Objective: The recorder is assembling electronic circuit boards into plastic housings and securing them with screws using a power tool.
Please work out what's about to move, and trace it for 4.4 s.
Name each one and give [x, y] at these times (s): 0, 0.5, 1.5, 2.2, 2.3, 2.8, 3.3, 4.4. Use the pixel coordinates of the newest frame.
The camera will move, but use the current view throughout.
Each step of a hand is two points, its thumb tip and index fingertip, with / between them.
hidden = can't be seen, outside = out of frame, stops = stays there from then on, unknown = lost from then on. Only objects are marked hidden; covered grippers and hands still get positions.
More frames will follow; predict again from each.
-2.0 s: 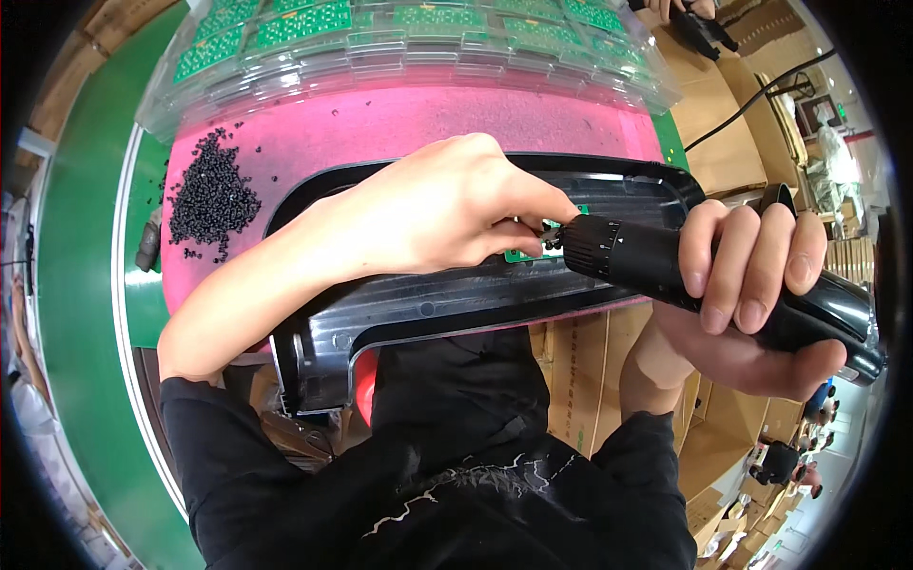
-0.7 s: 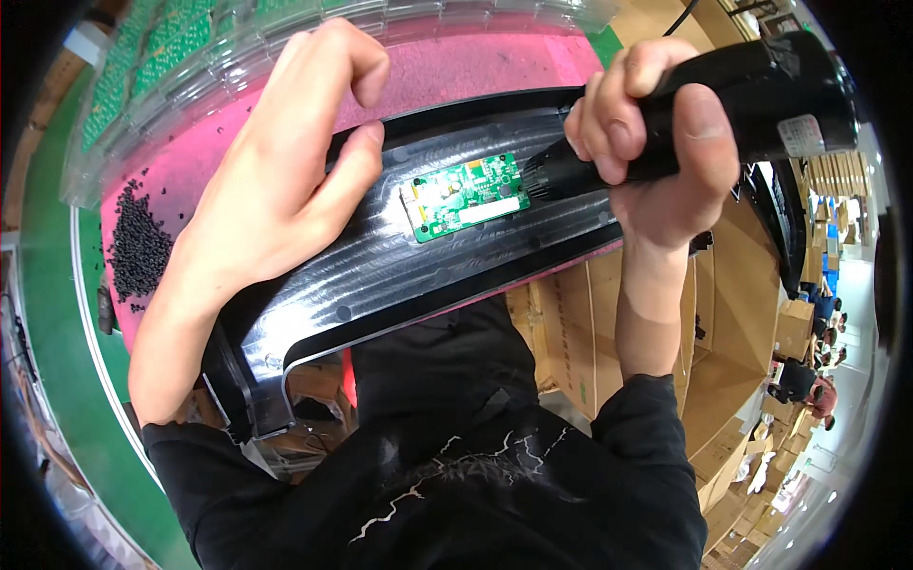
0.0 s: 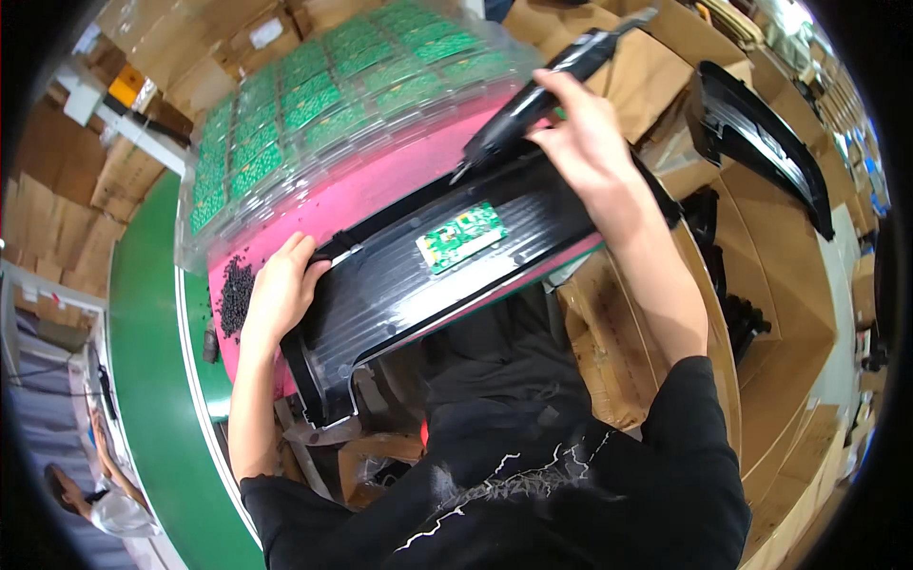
black electric screwdriver: [539, 97] [525, 90] [516, 98] stops
black plastic housing with circuit board: [449, 264] [445, 269] [155, 411] [155, 432] stops
black plastic housing: [763, 142] [763, 142] [773, 106] [453, 253] [443, 259] [437, 276] [386, 265] [386, 265]
green circuit board: hidden hidden [291, 112] [291, 112] [291, 112] [301, 108] [345, 115] [451, 233]
left hand: [324, 266]/[308, 255] [328, 299]/[304, 299] [172, 436]/[175, 426] [356, 250]/[346, 192] [367, 241]/[370, 197] [357, 252]/[360, 241] [362, 201]/[345, 125] [426, 294]/[415, 233]
right hand: [537, 72]/[537, 74] [507, 60]/[518, 56] [778, 116]/[783, 100] [477, 295]/[480, 280] [404, 224]/[415, 202] [321, 112]/[284, 99] [349, 127]/[359, 39] [505, 245]/[481, 200]

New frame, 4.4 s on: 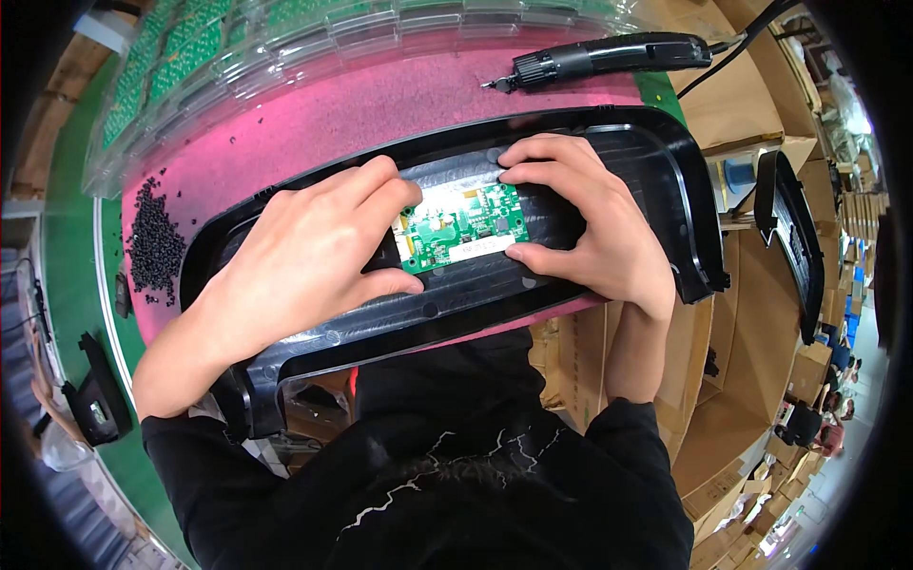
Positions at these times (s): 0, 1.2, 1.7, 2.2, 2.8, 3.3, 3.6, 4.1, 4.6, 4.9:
black electric screwdriver: [606, 58] [610, 56] outside outside outside outside [344, 550] [707, 181] [659, 133] [633, 120]
left hand: [398, 285]/[404, 198] [196, 190]/[199, 172] [208, 218]/[208, 203] [208, 207]/[204, 198] [372, 226]/[385, 201] [394, 252]/[390, 207] [389, 244]/[392, 202] [375, 206]/[401, 171] [376, 224]/[405, 197] [380, 217]/[403, 185]
right hand: [521, 245]/[514, 178] [674, 49]/[678, 24] outside outside unknown

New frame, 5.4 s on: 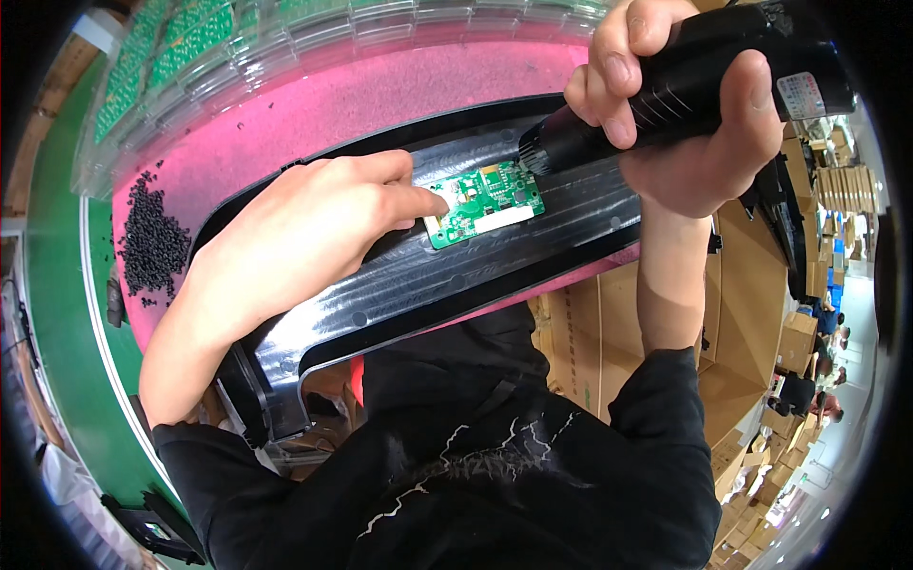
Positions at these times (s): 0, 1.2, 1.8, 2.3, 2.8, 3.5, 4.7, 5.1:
black electric screwdriver: [682, 88] [701, 170] [709, 205] [690, 180] [599, 103] [650, 148] [657, 226] [627, 194]
left hand: [393, 223]/[428, 205] [428, 230]/[451, 195] [461, 227]/[477, 169] [423, 155]/[426, 131] [393, 116]/[386, 104] [423, 187]/[421, 164] [426, 227]/[421, 196] [430, 178]/[381, 176]
right hand: [761, 83]/[636, 45] [873, 208]/[816, 136] unknown

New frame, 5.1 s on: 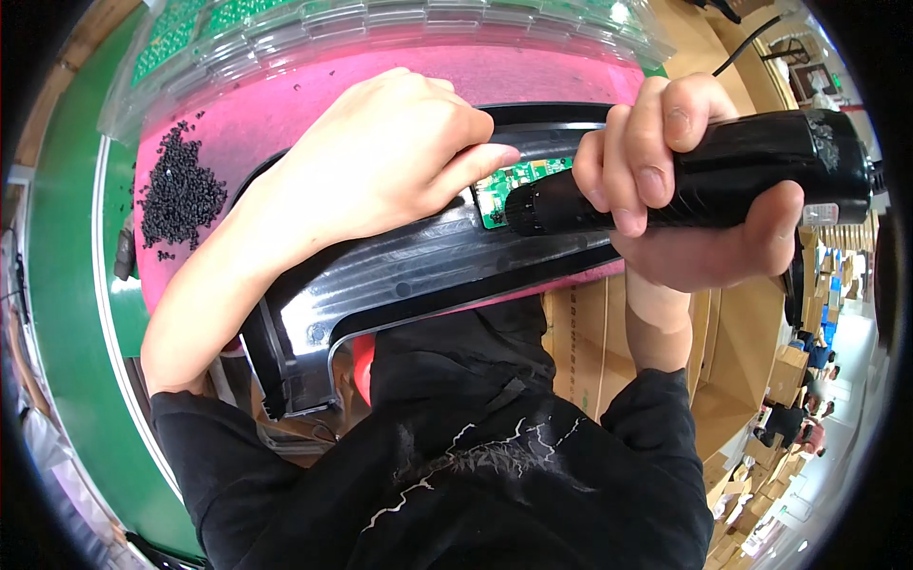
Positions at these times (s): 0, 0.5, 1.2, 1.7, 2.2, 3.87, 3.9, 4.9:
black electric screwdriver: [685, 177] [673, 195] [705, 234] [681, 204] [673, 180] [733, 187] [731, 186] [715, 118]
left hand: [489, 161]/[442, 153] [473, 187]/[468, 163] [499, 230]/[495, 199] [485, 171]/[473, 154] [482, 176]/[494, 154] [446, 174]/[483, 159] [446, 173]/[482, 160] [450, 180]/[491, 153]
right hand: [821, 224]/[679, 124] [839, 306]/[761, 164] [854, 349]/[840, 236] [815, 313]/[699, 168] [752, 286]/[578, 133] [820, 248]/[743, 155] [821, 244]/[744, 155] [776, 98]/[696, 76]

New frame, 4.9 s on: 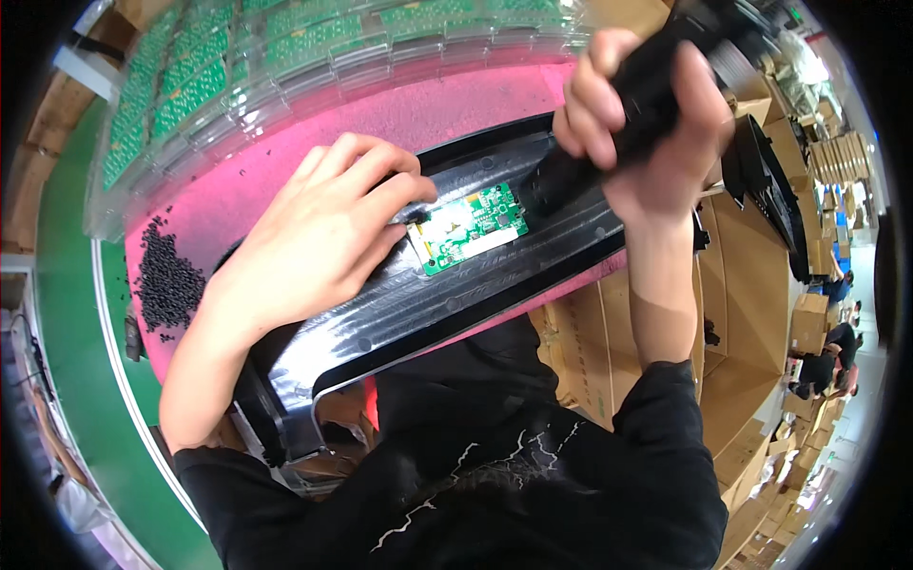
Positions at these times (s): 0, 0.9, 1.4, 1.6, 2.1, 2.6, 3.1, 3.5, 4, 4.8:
black electric screwdriver: [642, 100] [572, 72] stops
black plastic housing: [435, 271] [440, 247] [63, 346] [65, 390] [90, 427] [121, 484] stops
black plastic housing: [767, 192] [770, 197] [766, 184] [797, 178] [569, 202] [471, 241] [469, 255] [445, 270] stops
green circuit board: [468, 228] [470, 231] hidden hidden [68, 461] [123, 498] stops
green circuit board: hidden outside outside outside outside outside outside outside [581, 110] [521, 231]
left hand: [388, 231]/[419, 198] [245, 264]/[235, 249] [98, 458]/[82, 433] [124, 466]/[111, 461] [90, 445]/[90, 430] [301, 240]/[294, 156] [405, 201]/[394, 183] [377, 201]/[367, 157] [462, 192]/[441, 42] [441, 280]/[468, 188]
right hand: [697, 55]/[602, 61] [767, 214]/[771, 187] [772, 191]/[782, 184] [795, 175]/[805, 166] [563, 303]/[540, 289] [442, 38]/[442, 30] outside outside [684, 52]/outside [575, 269]/[570, 176]

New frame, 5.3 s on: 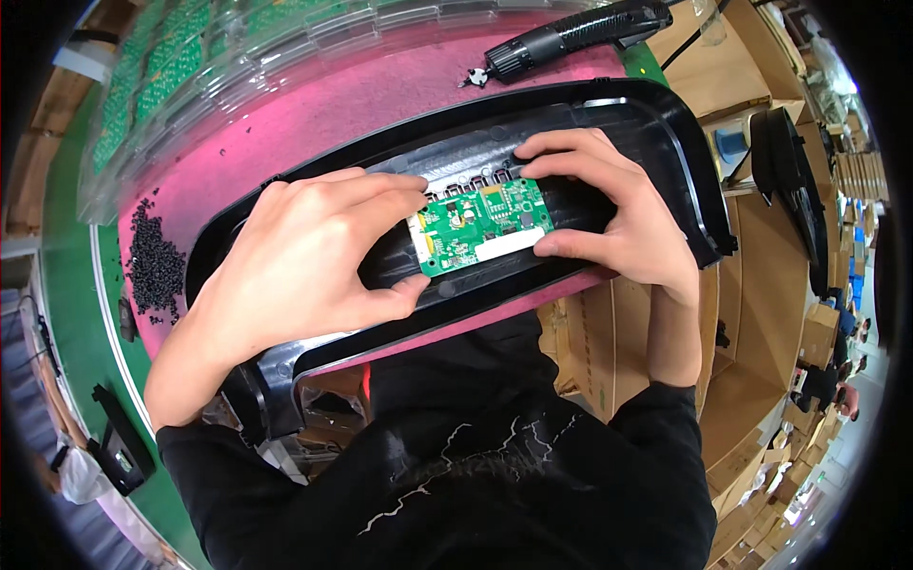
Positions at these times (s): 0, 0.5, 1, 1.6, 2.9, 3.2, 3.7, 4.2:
black electric screwdriver: [575, 38] [575, 38] [575, 38] [575, 38] [638, 55] [634, 161] [667, 284] [648, 299]
green circuit board: [481, 225] [462, 202] [468, 206] [414, 202] stops
left hand: [395, 275]/[411, 199] [387, 257]/[397, 187] [393, 258]/[400, 188] [303, 145]/[296, 125] [182, 142]/[187, 128] [351, 197]/[367, 163] [361, 208]/[371, 189] [367, 219]/[374, 200]
right hand: [542, 250]/[534, 177] [533, 216]/[514, 134] [537, 220]/[518, 138] [601, 171]/[607, 102] unknown

